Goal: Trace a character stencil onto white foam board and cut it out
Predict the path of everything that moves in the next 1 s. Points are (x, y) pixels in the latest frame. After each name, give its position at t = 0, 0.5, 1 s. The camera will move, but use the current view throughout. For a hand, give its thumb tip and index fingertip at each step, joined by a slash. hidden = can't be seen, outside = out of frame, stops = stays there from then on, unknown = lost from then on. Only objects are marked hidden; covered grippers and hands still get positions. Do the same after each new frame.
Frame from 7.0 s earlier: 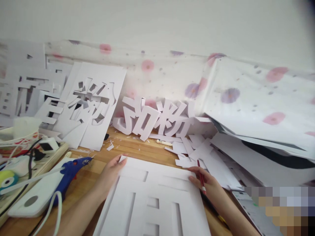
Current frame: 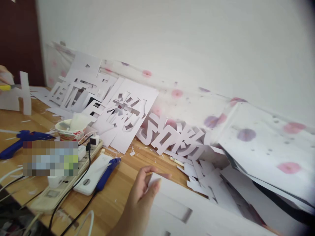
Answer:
white character stencil: (194, 220) (174, 222) (162, 216)
white foam board sheet: (197, 222) (171, 226) (159, 226)
left hand: (160, 179)/(156, 172) (156, 159)/(152, 156) (152, 161)/(151, 160)

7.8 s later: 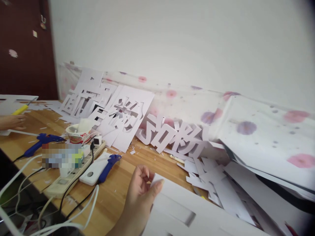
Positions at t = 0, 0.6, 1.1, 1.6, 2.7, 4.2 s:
white character stencil: (190, 216) (169, 208) (154, 198) (152, 202) stops
white foam board sheet: (192, 220) (169, 217) (153, 204) stops
left hand: (161, 179)/(148, 179) (148, 147)/(145, 147) (140, 153)/(139, 153) (140, 158)/(137, 157) (144, 165)/(145, 166) (157, 172)/(149, 165)

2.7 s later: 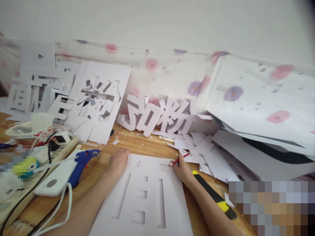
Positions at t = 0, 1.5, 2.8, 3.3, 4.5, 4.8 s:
red pencil: (179, 159) (178, 156) (171, 156) (174, 157) (169, 166) (169, 163)
left hand: (128, 155)/(130, 156) (144, 158)/(135, 153) (147, 161)/(134, 158) (146, 161)/(134, 157) (147, 163)/(149, 159) (149, 163)/(152, 158)
right hand: (171, 160)/(173, 160) (175, 160)/(175, 158) (158, 155)/(156, 156) (157, 158)/(161, 161) (156, 164)/(156, 166) (156, 162)/(156, 164)

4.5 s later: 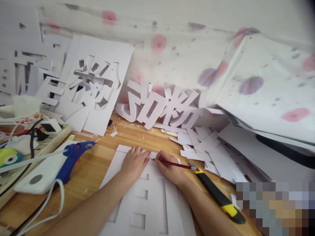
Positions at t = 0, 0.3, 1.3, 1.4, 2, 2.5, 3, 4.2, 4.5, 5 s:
red pencil: (173, 164) (173, 160) (190, 157) (191, 157) (196, 158) (199, 159) (200, 158) (176, 163) (175, 163) (175, 171)
right hand: (158, 161)/(158, 162) (158, 158)/(158, 161) (172, 160)/(173, 163) (173, 160)/(174, 162) (178, 162)/(179, 163) (180, 162)/(182, 164) (182, 163)/(185, 165) (160, 159)/(163, 161) (160, 159)/(163, 161) (158, 164)/(161, 166)

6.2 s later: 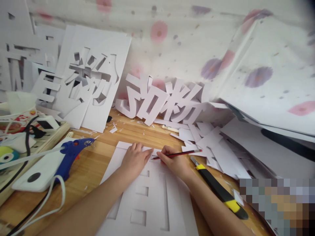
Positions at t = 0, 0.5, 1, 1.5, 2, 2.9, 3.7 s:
red pencil: (177, 154) (170, 148) (168, 145) (170, 145) (171, 147) (189, 151) (196, 154)
left hand: (150, 154)/(153, 150) (150, 154)/(152, 152) (150, 154)/(151, 152) (154, 157)/(154, 150) (159, 166)/(154, 151) stops
right hand: (158, 153)/(163, 159) (155, 147)/(160, 155) (154, 150)/(159, 155) (156, 148)/(162, 155) (157, 150)/(163, 156) (172, 153)/(180, 160) (178, 155)/(185, 162)

